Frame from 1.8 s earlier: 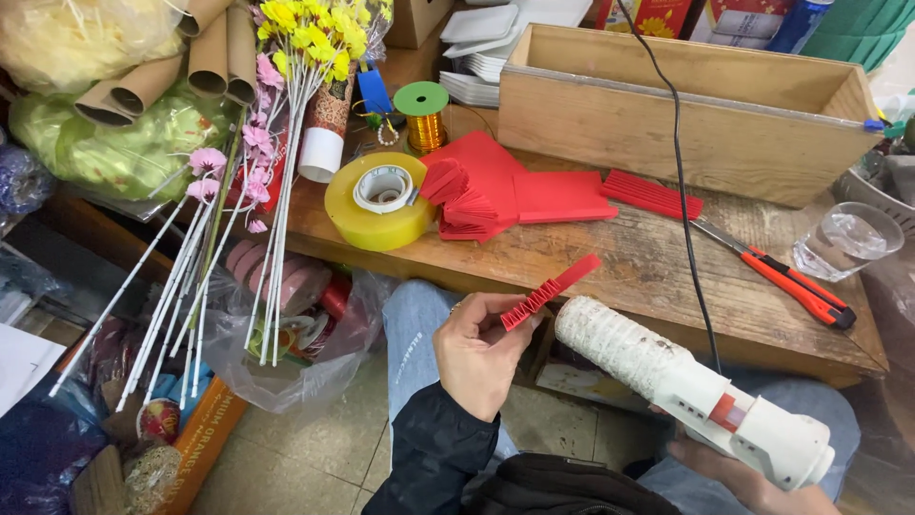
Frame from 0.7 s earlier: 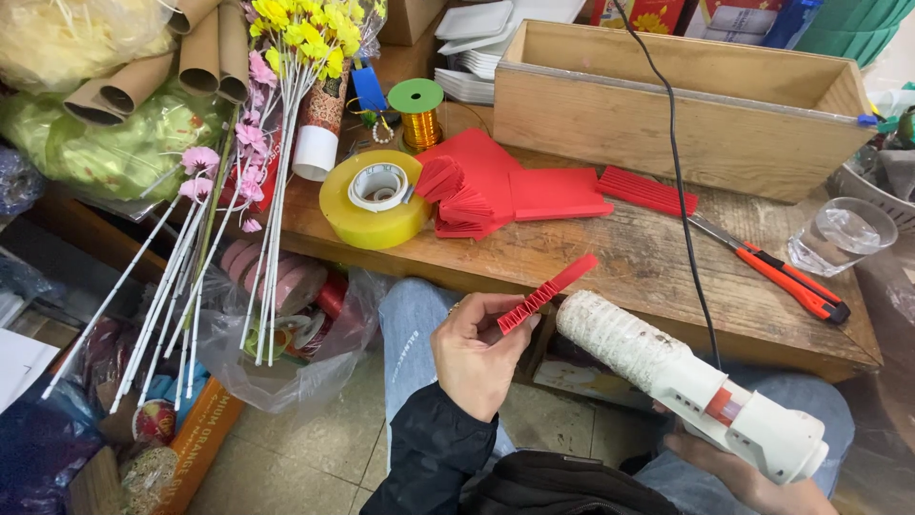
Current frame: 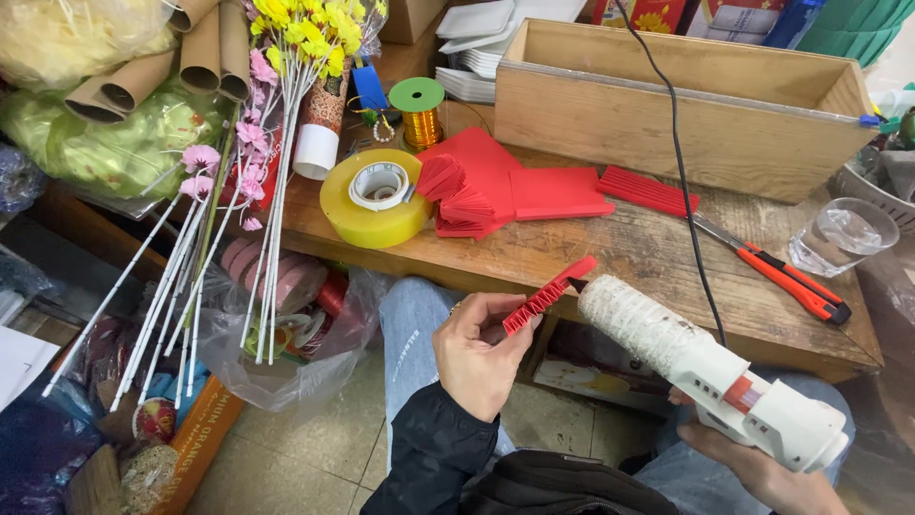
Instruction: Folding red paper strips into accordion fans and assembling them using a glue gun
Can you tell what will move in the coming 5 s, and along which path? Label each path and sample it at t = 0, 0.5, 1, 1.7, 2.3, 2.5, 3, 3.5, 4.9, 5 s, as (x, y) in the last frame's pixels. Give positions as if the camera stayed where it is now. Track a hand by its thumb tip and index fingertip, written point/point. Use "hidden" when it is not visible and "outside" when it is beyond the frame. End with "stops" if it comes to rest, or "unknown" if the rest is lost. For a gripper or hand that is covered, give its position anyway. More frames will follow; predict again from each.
white hot glue gun: (711, 370) (723, 362) (689, 341) (888, 98) (661, 280) (663, 277) (670, 285) stops
red pleated paper fan: (548, 295) (550, 296) (528, 290) (506, 296) (510, 294) (523, 296) (581, 320) (604, 339) (600, 348) (599, 347)
left hand: (535, 318)/(525, 307) (536, 320)/(525, 307) (523, 311)/(511, 299) (509, 314)/(498, 304) (508, 309)/(498, 301) (520, 312)/(511, 299) (575, 345)/(567, 336) (599, 376)/(586, 359) (628, 401)/(593, 357) (625, 396)/(590, 335)
right hand: (685, 431)/(678, 393) (693, 423)/(688, 389) (699, 392)/(704, 334) (809, 150)/(883, 129) (676, 333)/(687, 274) (672, 329)/(675, 292) (651, 347)/(659, 305) (653, 358)/(648, 315) (641, 366)/(627, 322) (636, 366)/(624, 322)

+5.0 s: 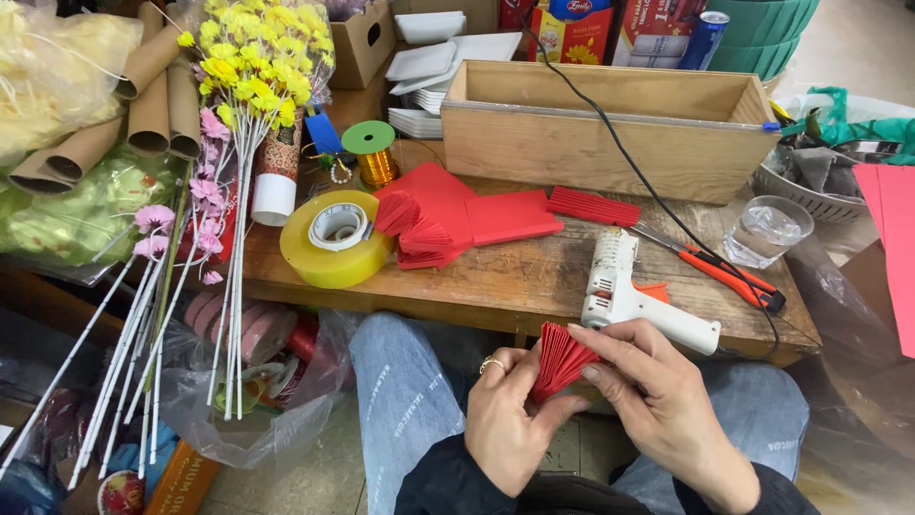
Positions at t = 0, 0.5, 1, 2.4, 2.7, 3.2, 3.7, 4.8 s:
red pleated paper fan: (560, 358) (561, 361) (579, 371) (475, 318) (382, 208) (400, 206) stops
red pleated paper fan: (593, 206) (593, 206) (593, 206) (593, 206) (593, 206) (593, 206) (584, 203) (584, 364)
left hand: (586, 401)/(549, 347) (579, 386)/(561, 367) (590, 406)/(587, 388) (482, 333)/(481, 332) (392, 218)/(369, 245) (409, 344)/(399, 339) (418, 348)/(417, 344) (583, 375)/(580, 338)
right hand: (591, 371)/(574, 331) (582, 386)/(566, 334) (595, 391)/(584, 345) (630, 327)/(630, 335) (630, 332)/(634, 375) (646, 246)/(644, 239) (595, 217)/(595, 198) (588, 365)/(583, 326)

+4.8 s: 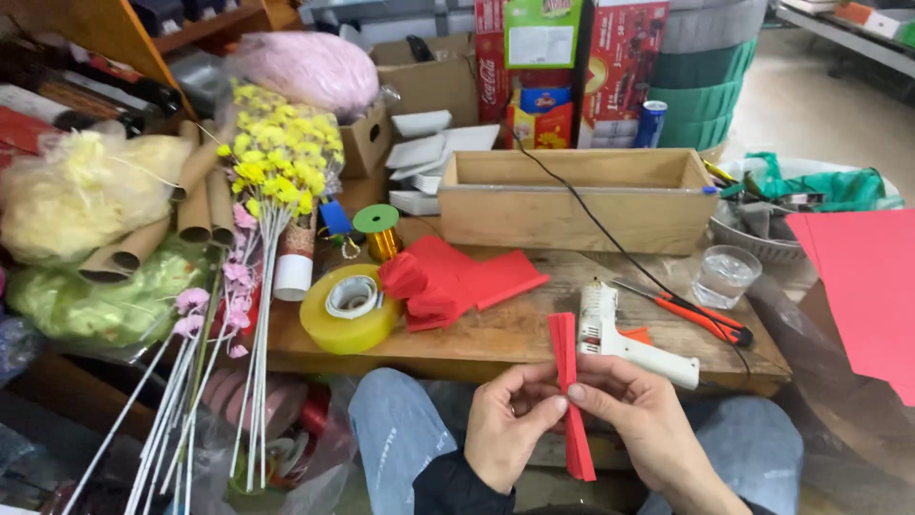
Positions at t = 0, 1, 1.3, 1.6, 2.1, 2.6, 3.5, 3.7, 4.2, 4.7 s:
red pleated paper fan: (570, 395) (568, 442) (572, 447) (585, 452) (581, 447) (577, 422) (565, 424) (568, 428) (602, 447) (616, 464)
left hand: (568, 402)/(563, 371) (565, 442)/(565, 425) (570, 444)/(569, 429) (582, 449)/(581, 432) (572, 439)/(571, 428) (558, 415)/(553, 417) (551, 411)/(563, 412) (563, 419)/(570, 412) (596, 480)/(593, 477) (609, 510)/(602, 500)
right hand: (573, 395)/(566, 363) (575, 445)/(564, 417) (578, 447)/(570, 417) (592, 456)/(585, 423) (590, 447)/(578, 405) (616, 482)/(616, 453) (613, 506)/(618, 482) (621, 503)/(625, 477) (662, 481)/(650, 446) (671, 496)/(638, 423)

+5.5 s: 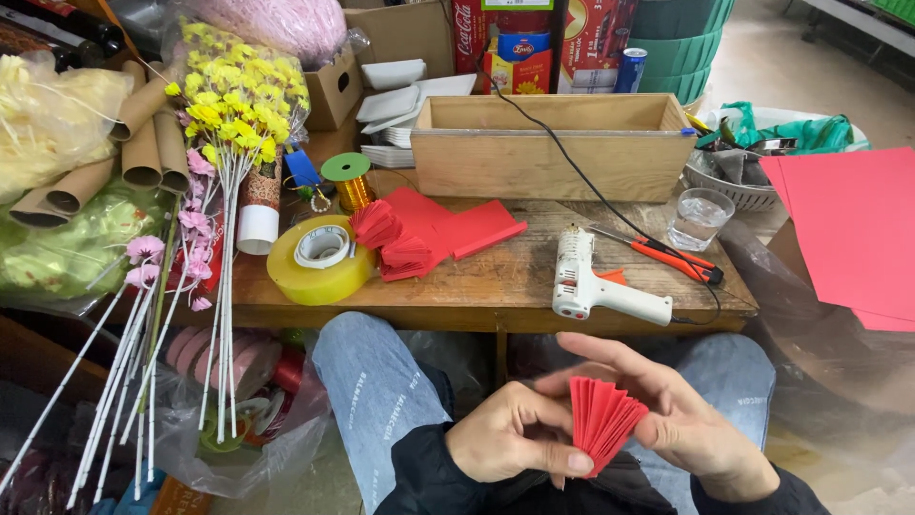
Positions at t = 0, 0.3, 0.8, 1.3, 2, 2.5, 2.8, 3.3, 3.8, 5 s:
white hot glue gun: (589, 285) (589, 285) (589, 285) (589, 285) (578, 279) (659, 339) (646, 367) (635, 367) (634, 368) (640, 356)
red pleated paper fan: (602, 419) (606, 381) (607, 378) (592, 364) (462, 313) (453, 308) (460, 307) (465, 309) stops
left hand: (589, 466)/(592, 463) (594, 429)/(609, 408) (603, 406)/(586, 413) (569, 394)/(579, 387) (457, 338)/(449, 324) (454, 333)/(441, 328) (463, 335)/(449, 333) (466, 336)/(450, 327) (467, 340)/(453, 334) (471, 339)/(457, 332)
right hand: (646, 427)/(564, 340) (634, 384)/(600, 326) (631, 371)/(623, 321) (625, 369)/(588, 305) (613, 323)/(609, 286) (676, 364)/(644, 352) (635, 414)/(640, 389) (630, 426)/(628, 378) (627, 421)/(626, 374) (630, 411)/(616, 388)

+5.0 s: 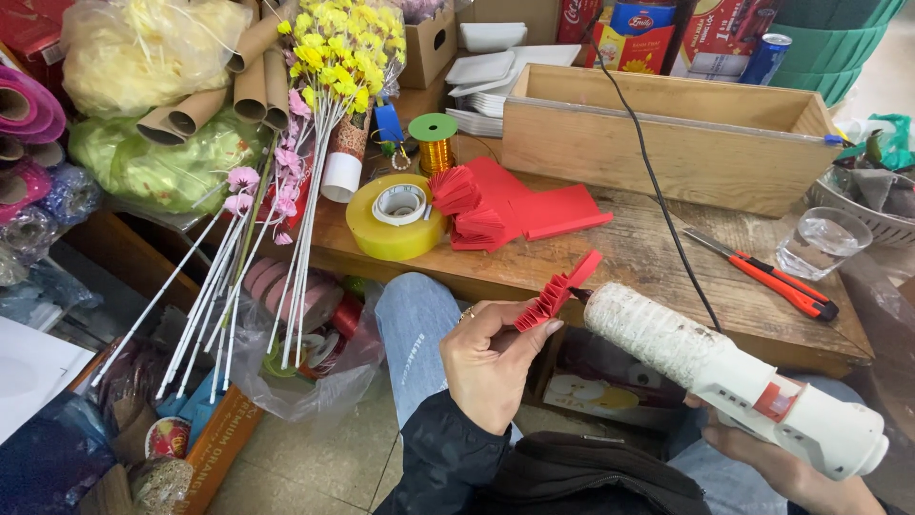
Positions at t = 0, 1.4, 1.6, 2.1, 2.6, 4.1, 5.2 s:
white hot glue gun: (732, 378) (748, 353) (746, 349) (654, 319) (670, 280) stops
red pleated paper fan: (555, 295) (561, 296) (560, 295) (530, 286) (541, 291) (620, 343) (643, 360)
left hand: (554, 321)/(540, 310) (558, 324)/(546, 308) (556, 321)/(544, 308) (531, 309)/(520, 301) (535, 311)/(525, 311) (627, 382)/(621, 368) (638, 407)/(643, 382)
right hand: (705, 432)/(692, 404) (719, 410)/(711, 389) (719, 409)/(709, 381) (694, 372)/(675, 303) (672, 322)/(679, 275) (661, 346)/(666, 318) (664, 348)/(633, 304)

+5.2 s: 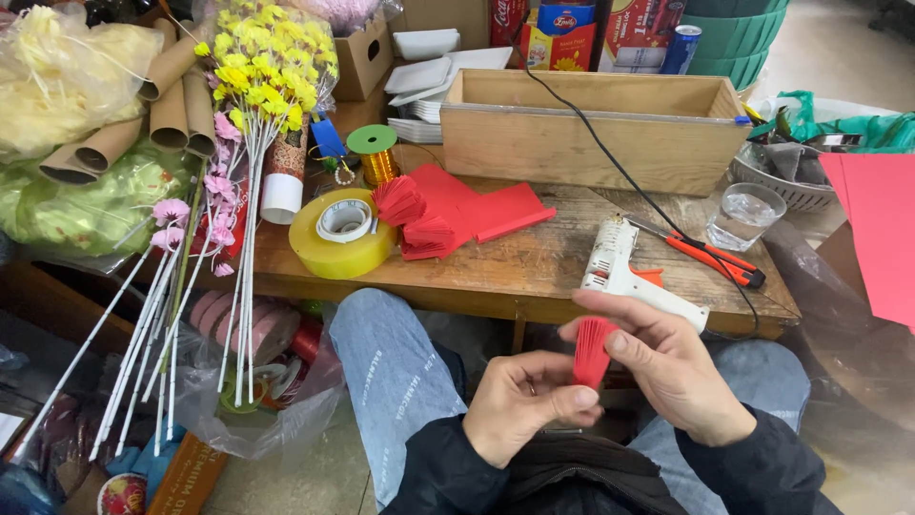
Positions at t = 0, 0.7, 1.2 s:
red pleated paper fan: (592, 352) (583, 346) (436, 242)
left hand: (591, 399)/(595, 373) (587, 370)/(570, 371) (448, 265)/(436, 253)
right hand: (608, 338)/(578, 297) (580, 349)/(582, 313) (554, 331)/(543, 312)

